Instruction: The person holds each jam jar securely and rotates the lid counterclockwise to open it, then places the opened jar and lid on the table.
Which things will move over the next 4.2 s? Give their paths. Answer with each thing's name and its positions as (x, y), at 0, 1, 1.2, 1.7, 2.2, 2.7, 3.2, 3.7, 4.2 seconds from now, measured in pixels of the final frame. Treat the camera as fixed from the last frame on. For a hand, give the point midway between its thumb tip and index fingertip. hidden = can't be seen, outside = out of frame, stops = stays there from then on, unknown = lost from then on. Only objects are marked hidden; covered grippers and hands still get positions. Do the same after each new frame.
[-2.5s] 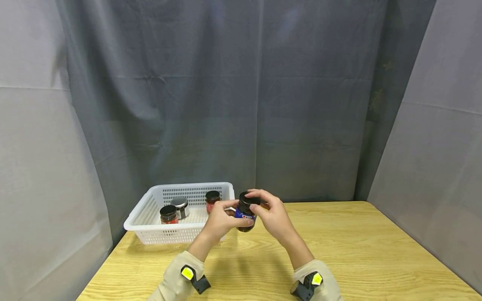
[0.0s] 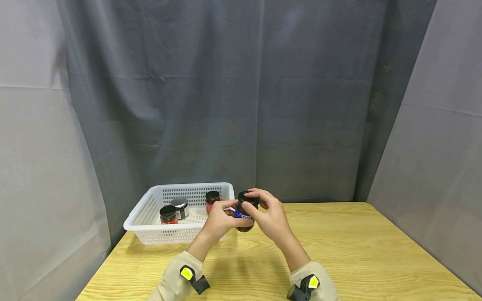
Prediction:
right hand: (251, 198) (251, 199) (252, 199) (251, 200) (252, 201) (252, 201) (252, 200) (254, 194) (256, 189)

